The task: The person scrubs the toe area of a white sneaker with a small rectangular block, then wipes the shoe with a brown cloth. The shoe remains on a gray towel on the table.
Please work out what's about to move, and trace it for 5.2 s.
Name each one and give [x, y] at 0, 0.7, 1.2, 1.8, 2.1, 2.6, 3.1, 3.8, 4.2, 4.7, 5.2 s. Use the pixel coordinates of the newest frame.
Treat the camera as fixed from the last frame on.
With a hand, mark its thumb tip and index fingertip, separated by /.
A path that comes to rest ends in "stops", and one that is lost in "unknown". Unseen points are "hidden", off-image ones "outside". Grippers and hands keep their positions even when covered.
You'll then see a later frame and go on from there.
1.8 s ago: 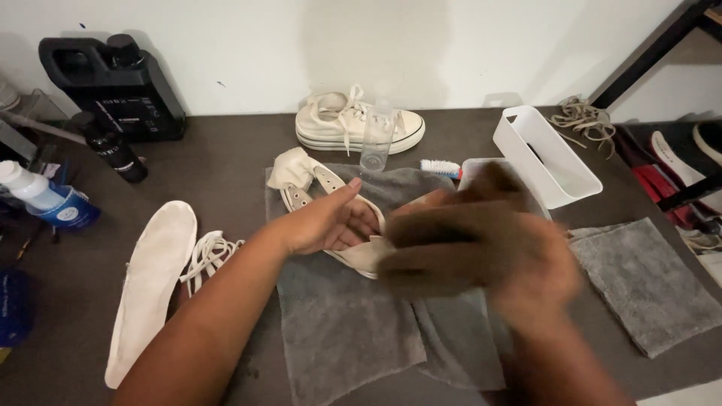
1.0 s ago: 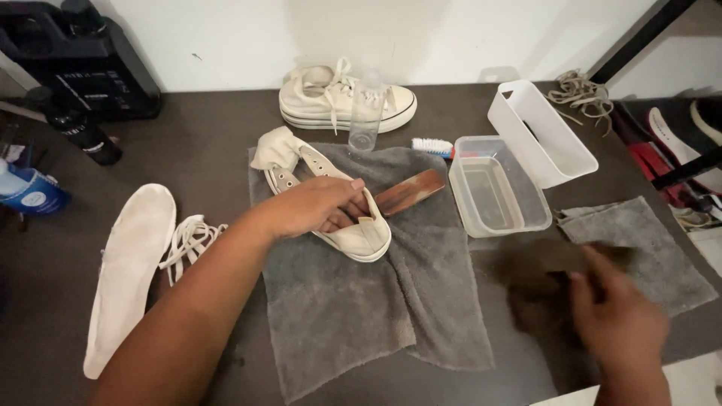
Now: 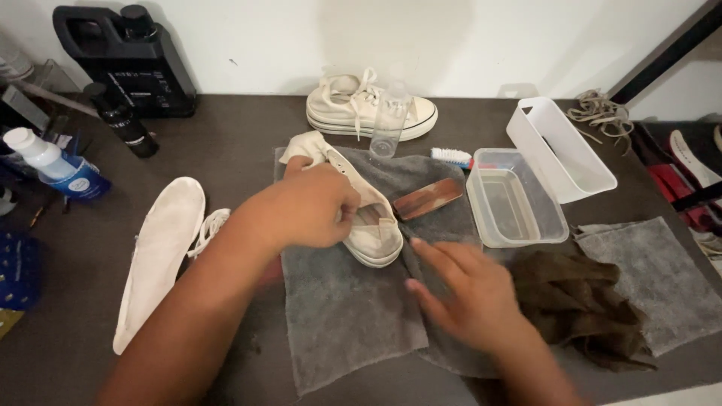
unlaced white sneaker: [350, 198] [353, 196] [357, 190] [358, 189] [358, 188] [363, 200] [363, 200] [363, 200] [358, 215] [351, 219] [335, 223]
left hand: [340, 218]/[337, 229] [362, 196]/[346, 179] [355, 187]/[346, 180] [344, 165]/[361, 158] [320, 144]/[308, 145] [288, 184]/[289, 180] [317, 228]/[295, 192] [288, 230]/[276, 200] [345, 234]/[312, 195] [312, 220]/[295, 220] [284, 188]/[268, 203]
right hand: [409, 284]/[416, 243] [404, 294]/[403, 246] [402, 306]/[401, 258] [402, 308]/[402, 255] [403, 304]/[409, 246] [441, 270]/[440, 253] [427, 279]/[435, 244] [425, 285]/[436, 248] [424, 289]/[434, 251] stops

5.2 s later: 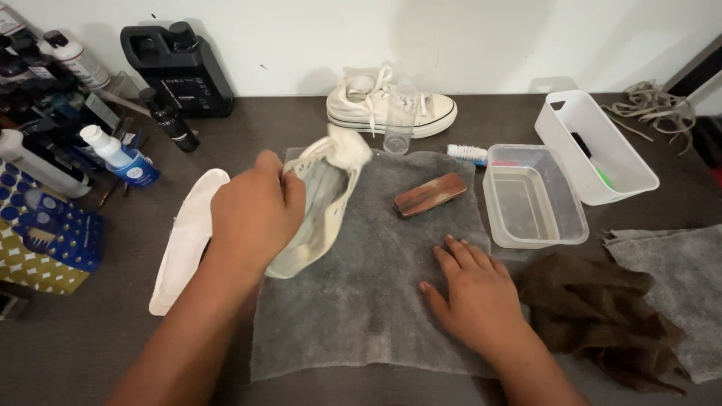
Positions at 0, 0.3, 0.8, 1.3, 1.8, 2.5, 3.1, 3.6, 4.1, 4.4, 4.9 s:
unlaced white sneaker: [315, 203] [329, 224] [323, 234] [301, 230] [319, 239] [319, 229] [305, 212] [293, 217] stops
wooden shoe brush: [430, 194] [430, 194] [430, 194] [430, 194] [430, 194] [430, 194] [428, 191] [427, 173] [434, 194] [426, 196] [426, 215]
left hand: [287, 176]/[274, 189] [306, 199]/[288, 204] [315, 227]/[304, 230] [274, 196]/[285, 212] [340, 237]/[332, 231] [343, 243]/[359, 213] [319, 229]/[341, 219] [327, 227]/[343, 227] stops
right hand: [424, 286]/[438, 247] [424, 287]/[438, 249] [419, 286]/[432, 250] [423, 293]/[446, 256] [421, 291]/[446, 254] [371, 291]/[353, 260] [418, 223]/[402, 196] [421, 192]/[429, 156] [439, 189]/[428, 155] [432, 197]/[454, 143] [431, 204]/[435, 171]

